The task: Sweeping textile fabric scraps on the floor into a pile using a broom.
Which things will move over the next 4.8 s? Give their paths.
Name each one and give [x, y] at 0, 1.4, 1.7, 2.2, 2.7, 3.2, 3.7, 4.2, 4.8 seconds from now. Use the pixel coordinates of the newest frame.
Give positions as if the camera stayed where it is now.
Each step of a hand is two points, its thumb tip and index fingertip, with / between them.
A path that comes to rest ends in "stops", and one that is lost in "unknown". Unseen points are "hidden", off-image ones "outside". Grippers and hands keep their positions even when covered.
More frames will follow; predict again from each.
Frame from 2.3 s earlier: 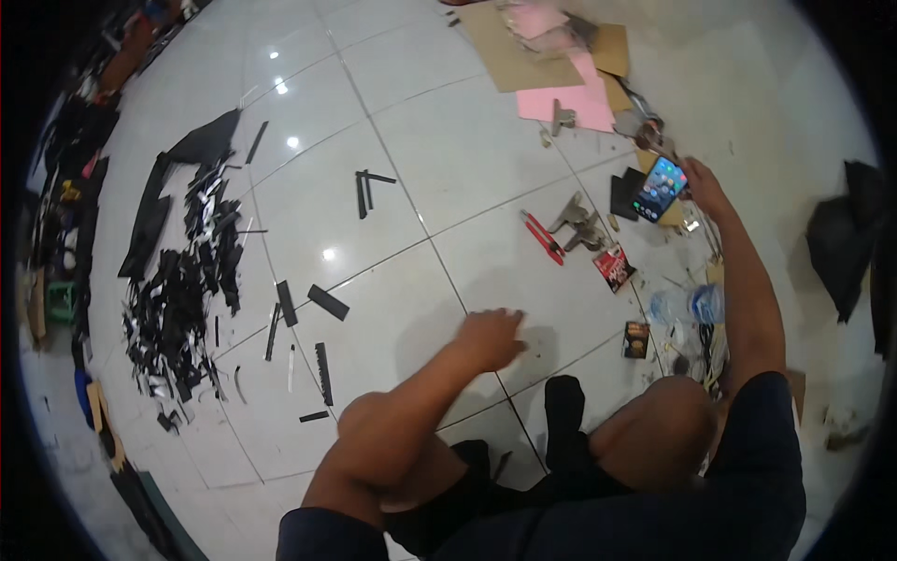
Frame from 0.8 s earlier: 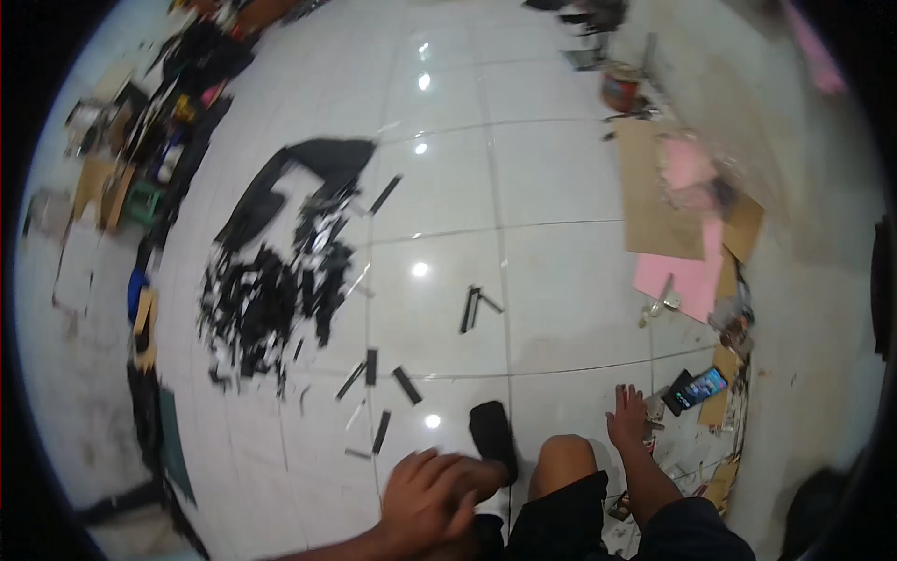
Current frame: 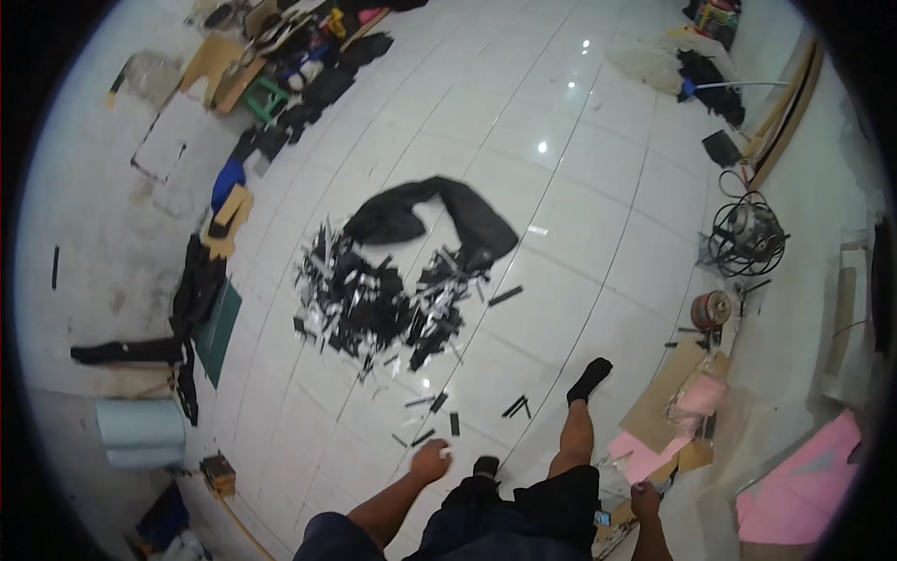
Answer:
broom with blue head and pale handle: hidden [733, 81] [733, 81] [742, 79] [745, 71] [759, 87] [681, 88] [568, 117] [544, 109]
long pale yellow flexible strip: [771, 123] [771, 123] [771, 123] [771, 123] [771, 123] [771, 123] [771, 123] [771, 123] [675, 227]
left hand: [448, 450]/[446, 442] [576, 82]/[568, 86] [607, 36]/[599, 39] [593, 28]/[585, 32] [692, 18]/[692, 21] [753, 41]/[757, 44] [716, 54]/[719, 59] [690, 120]/[692, 129] [666, 229]/[671, 247]
right hand: [634, 482]/[639, 480] [731, 127]/[736, 126] [756, 86]/[754, 81] [758, 86]/[761, 86] [760, 76]/[761, 79] [764, 84]/[764, 87] [650, 46]/[640, 50] [581, 51]/[571, 46] [586, 48]/[583, 42]

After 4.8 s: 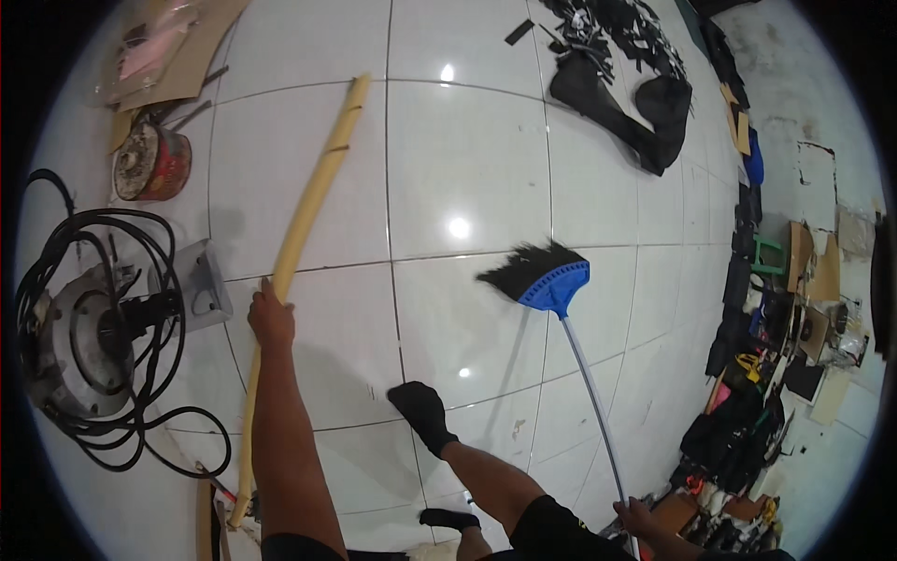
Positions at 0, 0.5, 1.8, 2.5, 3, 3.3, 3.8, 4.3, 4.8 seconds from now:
broom with blue head and pale handle: [586, 373] [592, 373] [617, 442] [604, 259] outside outside outside hidden hidden
long pale yellow flexible strip: [278, 288] [405, 460] hidden hidden hidden hidden hidden hidden hidden
left hand: [295, 305]/[267, 275] [376, 482]/[352, 465] unknown
right hand: [615, 501]/[620, 506] [616, 483]/[620, 484] [625, 509]/[623, 501] [692, 421]/[671, 383] unknown

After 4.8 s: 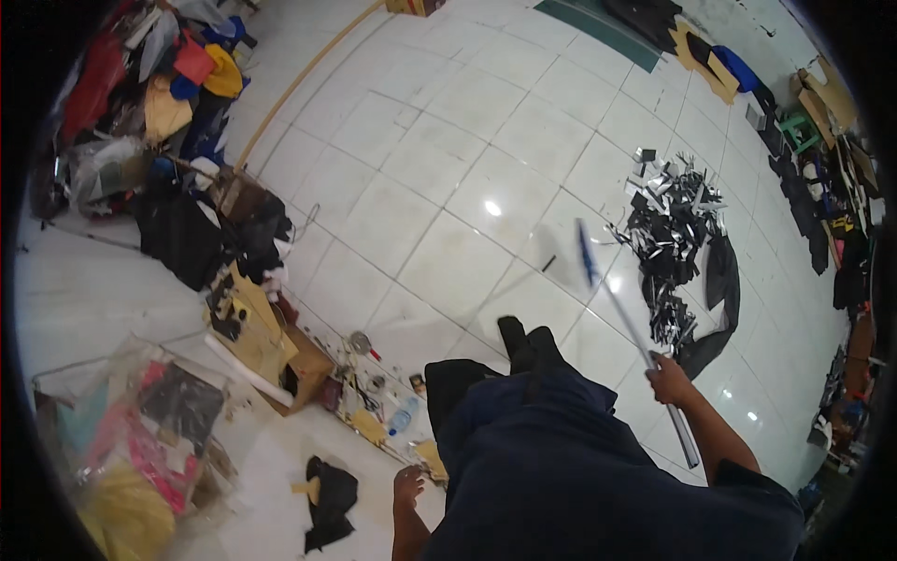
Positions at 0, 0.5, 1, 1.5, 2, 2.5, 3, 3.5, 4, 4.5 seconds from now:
broom with blue head and pale handle: [626, 324] [385, 270] [559, 218] [388, 120] [585, 155] [390, 43] [592, 103] outside [648, 74] [639, 73]
pile of black and silver fabric scraps: [670, 236] [670, 236] [670, 236] [670, 236] [661, 179] [617, 54] [649, 73] [678, 84] [698, 88] [671, 247]
left hand: [417, 464]/[415, 463] [298, 356]/[299, 356] [273, 267]/[275, 273] [286, 133]/[287, 138] [294, 140]/[287, 147] [320, 19]/[318, 22] [334, 34]/[332, 40] outside outside outside
right hand: [650, 370]/[651, 350] [406, 294]/[409, 296] [541, 254]/[556, 248] [395, 140]/[402, 140] [555, 171]/[569, 175] [390, 52]/[397, 56] [561, 102]/[574, 113] [488, 2]/[494, 9] [621, 65]/[631, 77] [626, 73]/[627, 82]

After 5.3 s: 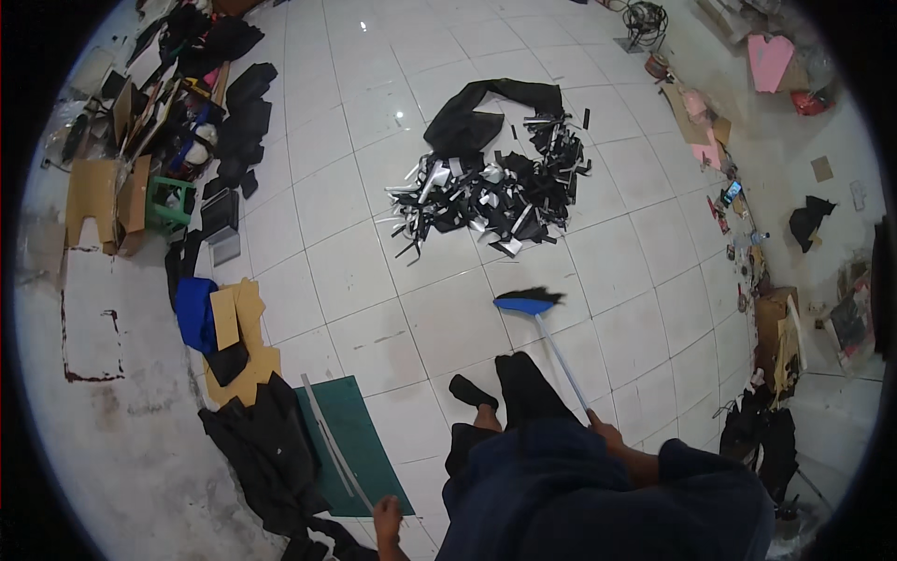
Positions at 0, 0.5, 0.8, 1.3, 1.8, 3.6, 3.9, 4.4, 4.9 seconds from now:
broom with blue head and pale handle: [559, 359] [529, 132] [552, 164] [607, 262] [592, 210] [602, 68] [644, 120] [706, 203] [645, 86]
large curved black fabric piece: [484, 94] [470, 100] [454, 89] stops
pile of black and silver fabric scraps: [491, 194] [492, 169] [494, 153] [502, 150] [490, 152] [490, 82] [474, 91] stops
left hand: [394, 495]/[395, 495] [404, 486]/[403, 484] [465, 452]/[461, 452] [418, 446]/[417, 446] [507, 495]/[505, 497] [683, 340]/[676, 347] [654, 331]/[645, 341] [660, 335]/[651, 344] [721, 324]/[709, 336]
right hand: [589, 427]/[591, 407] [550, 167]/[549, 160] [573, 200]/[574, 188] [642, 329]/[642, 312] [619, 249]/[616, 236] [625, 89]/[620, 84] [683, 151]/[678, 143] [750, 249]/[746, 241] [660, 100]/[655, 93]

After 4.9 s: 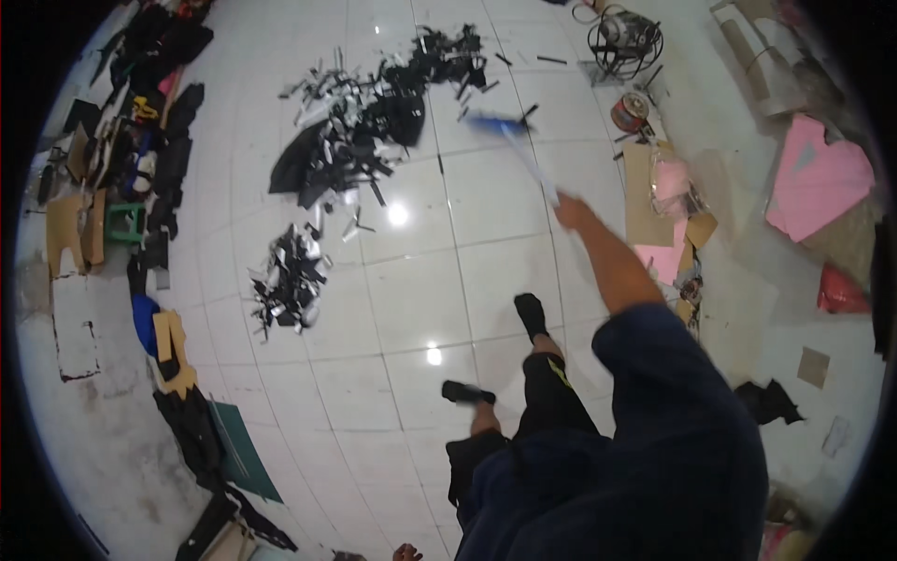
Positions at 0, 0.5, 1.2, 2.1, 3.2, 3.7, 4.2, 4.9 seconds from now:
broom with blue head and pale handle: [537, 174] [626, 326] [586, 264] [538, 60] [459, 58] [419, 388] [362, 163] [331, 431]
pile of black and silver fabric scraps: [357, 140] [357, 140] [357, 140] [357, 140] [331, 133] [275, 201] [284, 203] [230, 257]
left hand: [411, 548]/[407, 543] [417, 461]/[415, 459] [385, 476]/[385, 475] [430, 422]/[431, 423] [589, 412]/[592, 413] [459, 494]/[460, 491] [522, 456]/[527, 454] [445, 486]/[454, 483]
right hand: [553, 202]/[555, 184] [664, 412]/[669, 386] [586, 283]/[589, 291] [549, 75]/[556, 81] [503, 73]/[499, 62] [450, 356]/[451, 355] [393, 157]/[391, 149] [338, 411]/[339, 407]

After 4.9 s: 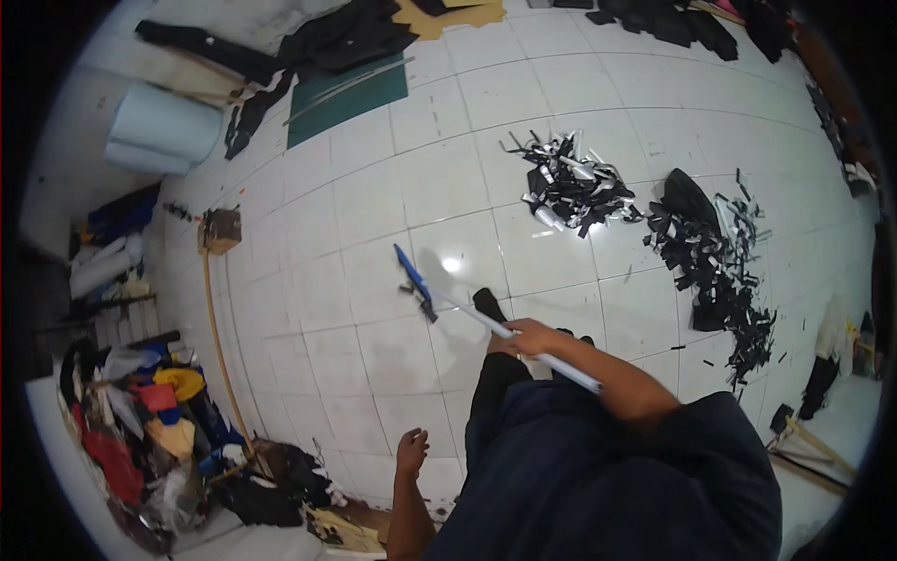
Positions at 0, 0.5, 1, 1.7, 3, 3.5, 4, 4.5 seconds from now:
broom with blue head and pale handle: [479, 317] [669, 262] [526, 256] [459, 309] [343, 286] [356, 281] [408, 375] [520, 283]
pile of black and silver fabric scraps: [680, 238] [663, 209] [656, 218] stops
small black square fabric scrap: hidden [420, 267] [420, 267] [423, 273] [441, 272] [441, 272] [441, 272] [502, 231]
small black square fabric scrap: hidden [372, 262] [372, 262] [398, 248] hidden hidden hidden hidden
left hand: [425, 425]/[421, 422] [379, 367]/[378, 368] [390, 388]/[390, 388] [311, 399]/[316, 400] [304, 491]/[308, 489] [311, 484]/[313, 487] [253, 391]/[257, 392] [241, 320]/[243, 317]
right hand: [514, 339]/[507, 326] [675, 297]/[679, 287] [581, 333]/[580, 310] [481, 344]/[480, 330] [376, 334]/[376, 312] [385, 340]/[390, 319] [422, 439]/[430, 423] [481, 333]/[503, 324]

